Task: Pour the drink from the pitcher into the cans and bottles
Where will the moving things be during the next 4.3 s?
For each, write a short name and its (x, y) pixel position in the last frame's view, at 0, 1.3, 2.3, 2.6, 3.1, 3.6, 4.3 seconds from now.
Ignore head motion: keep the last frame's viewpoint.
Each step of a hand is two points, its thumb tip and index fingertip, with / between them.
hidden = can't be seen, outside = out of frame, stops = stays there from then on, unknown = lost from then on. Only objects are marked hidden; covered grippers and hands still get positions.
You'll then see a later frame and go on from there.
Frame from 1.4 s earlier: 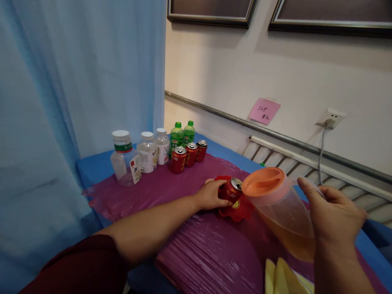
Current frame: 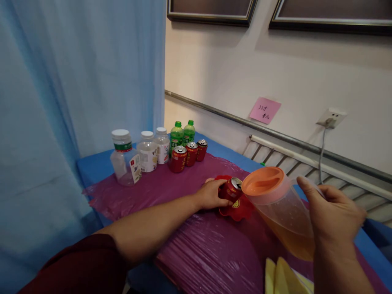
clear pitcher with orange lid: (282, 211) (282, 210) (274, 207) stops
right hand: (300, 178)/(308, 195) (300, 178)/(309, 195) (293, 176)/(297, 193) (290, 175)/(295, 192) (291, 176)/(295, 192) (292, 176)/(297, 193) (292, 175)/(298, 194)

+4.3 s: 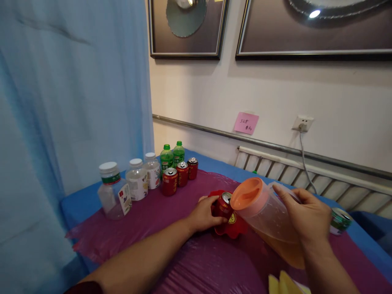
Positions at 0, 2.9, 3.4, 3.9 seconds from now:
clear pitcher with orange lid: (268, 218) (282, 205) stops
left hand: (227, 223)/(225, 201) (229, 210)/(223, 192) (230, 211)/(224, 193) (231, 212)/(223, 191)

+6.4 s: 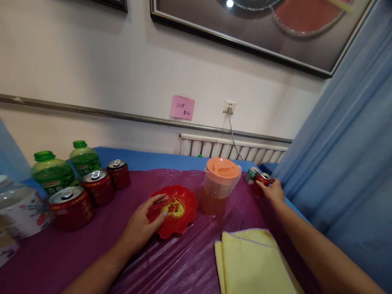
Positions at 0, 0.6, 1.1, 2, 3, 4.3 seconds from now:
red drink can: (71, 208) (71, 208) (71, 208) (71, 208) (66, 215) (166, 205)
left hand: (167, 210)/(165, 197) (167, 211)/(166, 196) (167, 212)/(167, 198) (141, 189)/(141, 188) (86, 211)/(52, 199) (166, 215)/(167, 195)
right hand: (258, 179)/(271, 178) outside outside outside outside (164, 225)/(181, 198)

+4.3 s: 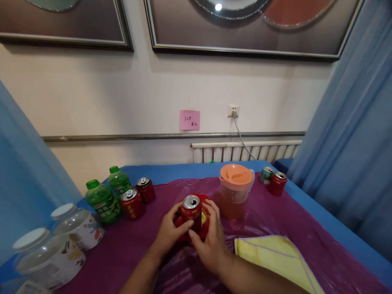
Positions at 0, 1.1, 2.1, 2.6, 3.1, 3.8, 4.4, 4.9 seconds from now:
clear pitcher with orange lid: (235, 191) hidden (222, 206) stops
left hand: (193, 223)/(191, 204) (195, 222)/(188, 204) (197, 228)/(190, 207) stops

